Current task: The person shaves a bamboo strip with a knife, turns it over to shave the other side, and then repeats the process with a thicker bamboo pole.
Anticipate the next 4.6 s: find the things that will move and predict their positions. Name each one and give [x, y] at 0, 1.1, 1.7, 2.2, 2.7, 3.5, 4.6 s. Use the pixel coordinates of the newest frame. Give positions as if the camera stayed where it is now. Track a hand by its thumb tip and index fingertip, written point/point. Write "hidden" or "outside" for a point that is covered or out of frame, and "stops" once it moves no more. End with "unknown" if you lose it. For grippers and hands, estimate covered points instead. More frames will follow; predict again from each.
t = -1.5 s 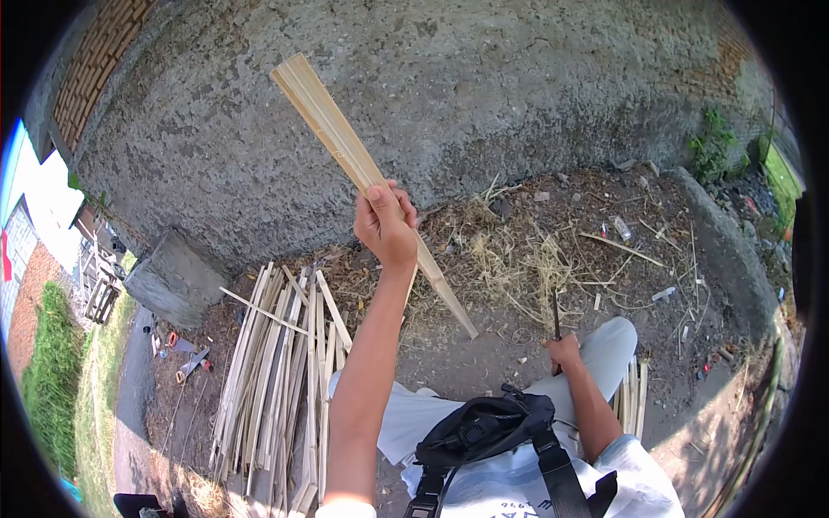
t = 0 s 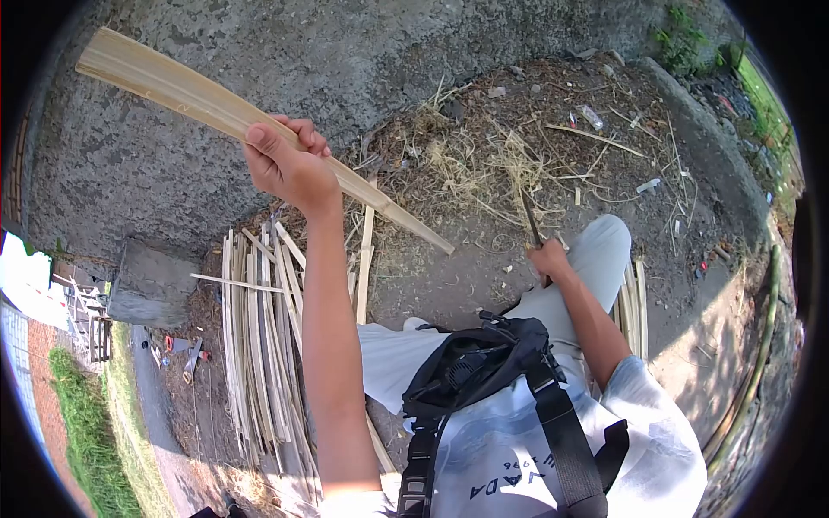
long bamboo strip: [334, 171] [322, 178] [293, 202] [295, 154] [308, 156] [313, 146] [365, 141]
knife with wooden handle: [534, 227] [530, 228] [529, 228] [527, 227] [527, 231] [479, 213] [432, 204]
left hand: [244, 129]/[282, 126] [225, 137]/[260, 133] [198, 189]/[234, 166] [246, 107]/[263, 119] [244, 87]/[256, 117] [240, 92]/[271, 102] [303, 56]/[332, 69]
right hand: [531, 253]/[537, 264] [528, 253]/[536, 261] [530, 255]/[538, 260] [528, 253]/[536, 257] [527, 254]/[534, 257] [490, 240]/[493, 227] [446, 204]/[441, 227]

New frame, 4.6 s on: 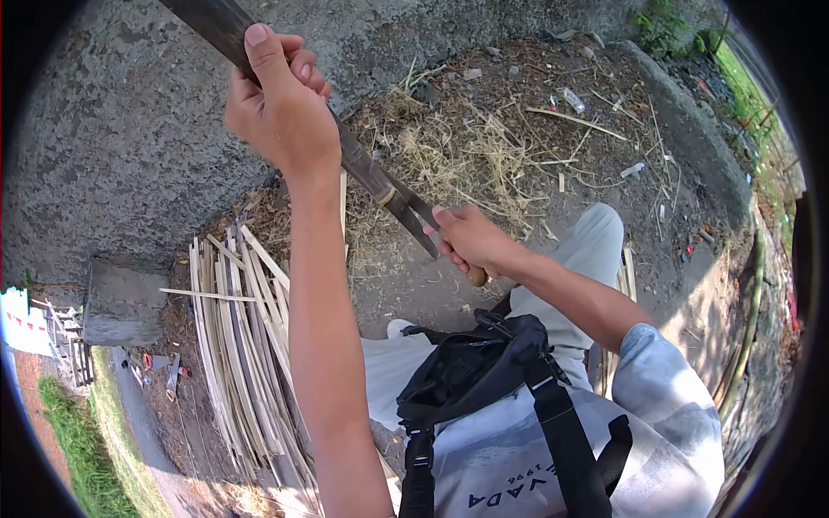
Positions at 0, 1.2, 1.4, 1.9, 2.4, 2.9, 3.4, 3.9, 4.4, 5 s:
long bamboo strip: [347, 148] [332, 144] [332, 153] [299, 174] [294, 187] [293, 180] [283, 166] [315, 98] [347, 115] [312, 143]
knife with wooden handle: [421, 210] [395, 192] [434, 242] [452, 262] [438, 254] [441, 263] [437, 250] [414, 170] [391, 183] [380, 188]
left hand: [255, 29]/[298, 47] [240, 47]/[278, 54] [217, 64]/[262, 69] [180, 112]/[216, 110] [181, 133]/[209, 132] [192, 118]/[217, 119] [188, 116]/[210, 107] [271, 35]/[284, 50] [275, 44]/[291, 59] [215, 88]/[255, 84]
right hand: [438, 210]/[431, 235] [434, 212]/[422, 246] [451, 252]/[450, 282] [457, 262]/[452, 295] [438, 267]/[448, 288] [447, 287]/[457, 288] [451, 275]/[457, 275] [426, 231]/[429, 235] [406, 235]/[421, 242] [390, 256]/[406, 265]

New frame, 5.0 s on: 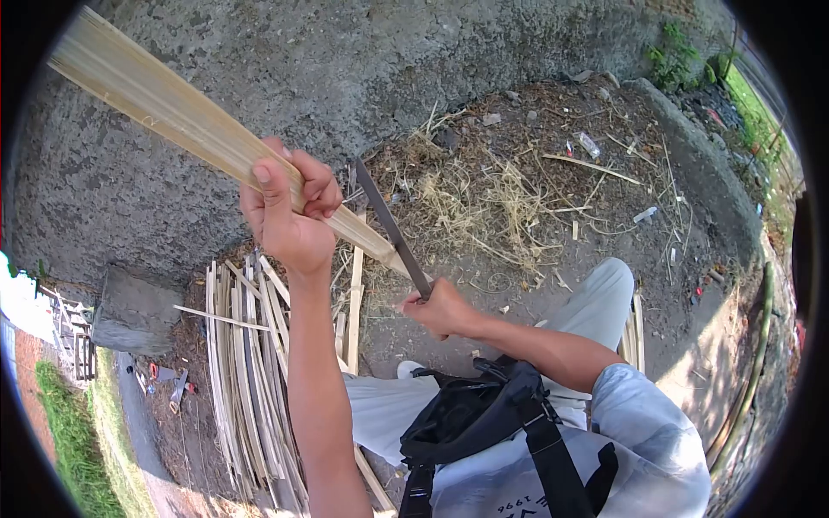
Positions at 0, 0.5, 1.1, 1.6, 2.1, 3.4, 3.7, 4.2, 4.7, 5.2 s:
long bamboo strip: [339, 220] [335, 227] [341, 233] [338, 246] [359, 235] [341, 224] [341, 246] [356, 205] [355, 202] [368, 207]
knife with wooden handle: [399, 242] [403, 246] [448, 300] [459, 310] [448, 305] [425, 267] [438, 287] [444, 288] [412, 251] [420, 257]
left hand: [249, 162]/[286, 156] [248, 162]/[287, 156] [222, 194]/[269, 186] [205, 223]/[247, 205] [243, 193]/[282, 186] [282, 114]/[306, 143] [277, 123]/[299, 137] [348, 92]/[329, 116] [329, 86]/[329, 132] [331, 89]/[323, 142]
right hand: [404, 308]/[419, 316] [410, 310]/[425, 315] [443, 335]/[454, 339] [452, 343]/[461, 347] [449, 338]/[457, 337] [448, 305]/[439, 321] [459, 307]/[455, 323] [452, 296]/[469, 321] [432, 281]/[427, 306] [441, 276]/[440, 302]

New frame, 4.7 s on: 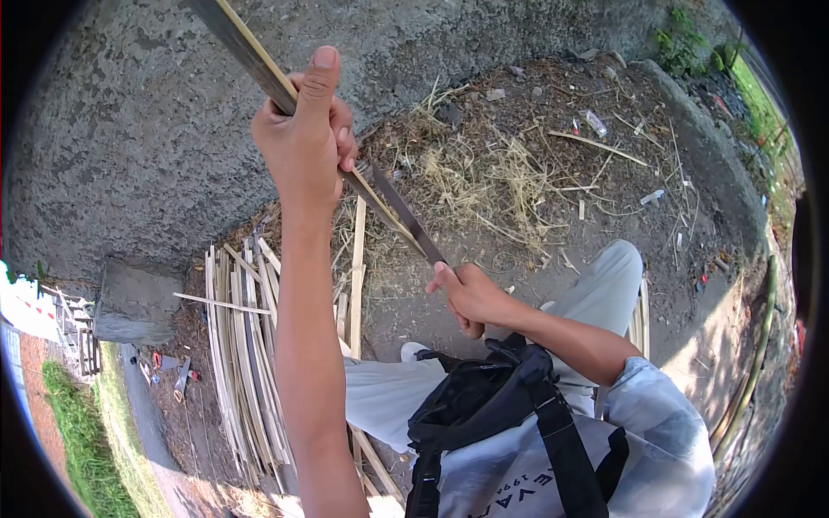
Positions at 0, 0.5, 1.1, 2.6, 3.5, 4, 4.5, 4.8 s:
long bamboo strip: [355, 181] [370, 187] [364, 187] [358, 198] [340, 213] [367, 201] [366, 199] [358, 207]
knife with wooden handle: [417, 232] [426, 238] [416, 227] [434, 252] [420, 246] [438, 254] [443, 254] [402, 221]
left hand: [322, 50]/[324, 103] [325, 52]/[317, 114] [312, 62]/[303, 107] [287, 82]/[292, 121] [262, 107]/[262, 138] [301, 81]/[297, 123] [311, 78]/[299, 113] [293, 92]/[288, 124]
right hand: [438, 264]/[433, 290] [448, 258]/[447, 285] [446, 248]/[439, 272] [439, 261]/[447, 286] [441, 266]/[450, 297] [447, 259]/[460, 287] [459, 258]/[468, 288] [427, 246]/[431, 276]

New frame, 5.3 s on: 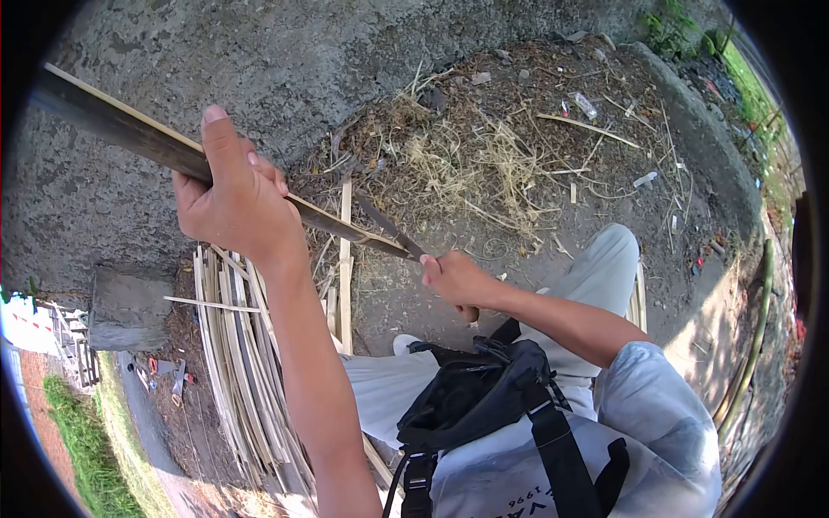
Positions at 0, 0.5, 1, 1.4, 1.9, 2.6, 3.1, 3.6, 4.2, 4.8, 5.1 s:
long bamboo strip: [306, 214] [321, 204] [331, 195] [323, 199] [279, 215] [294, 233] [337, 213] [336, 209] [357, 208] [311, 245] [289, 262]
knife with wooden handle: [403, 238] [427, 253] [424, 244] [422, 247] [389, 239] [404, 252] [411, 243] [404, 236] [421, 247] [441, 268] [417, 269]
left hand: [219, 105]/[225, 140] [238, 92]/[235, 129] [256, 77]/[249, 116] [237, 87]/[242, 125] [191, 133]/[197, 159] [199, 157]/[220, 215] [249, 111]/[270, 171] [252, 99]/[255, 145] [274, 101]/[270, 128] [193, 168]/[202, 205] [172, 202]/[183, 230]
right hand: [424, 262]/[433, 289] [433, 258]/[447, 280] [436, 252]/[451, 286] [432, 255]/[444, 288] [408, 249]/[419, 294] [417, 252]/[417, 299] [427, 246]/[430, 294] [426, 246]/[438, 289] [443, 270]/[438, 309] [449, 280]/[453, 311] [438, 289]/[439, 316]

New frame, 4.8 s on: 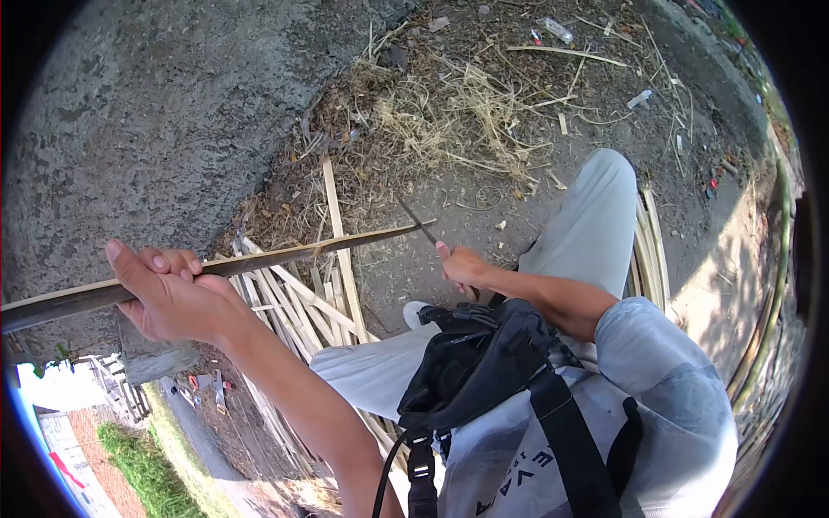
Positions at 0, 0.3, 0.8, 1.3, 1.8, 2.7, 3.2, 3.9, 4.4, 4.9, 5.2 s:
long bamboo strip: [233, 265] [232, 280] [234, 283] [207, 280] [232, 273] [225, 279] [218, 298] [259, 312] [269, 300] [251, 277] [259, 294]
knife with wooden handle: [426, 232] [400, 239] [446, 242] [425, 236] [423, 235] [436, 230] [411, 215] [405, 260] [416, 254] [368, 228] [433, 228]
left hand: [111, 242]/[131, 264] [115, 267]/[134, 284] [117, 278]/[133, 290] [113, 268]/[133, 281] [107, 280]/[146, 292] [116, 273]/[146, 289] [106, 294]/[141, 322] [131, 324]/[175, 355] [130, 300]/[171, 332] [123, 257]/[162, 295] [117, 272]/[169, 310]
right hand: [436, 243]/[448, 274] [424, 256]/[433, 283] [445, 249]/[457, 279] [444, 259]/[450, 243] [424, 244]/[426, 245] [442, 246]/[449, 258] [436, 234]/[450, 249] [429, 272]/[434, 273] [433, 263]/[439, 273] [397, 238]/[419, 257] [448, 241]/[466, 259]

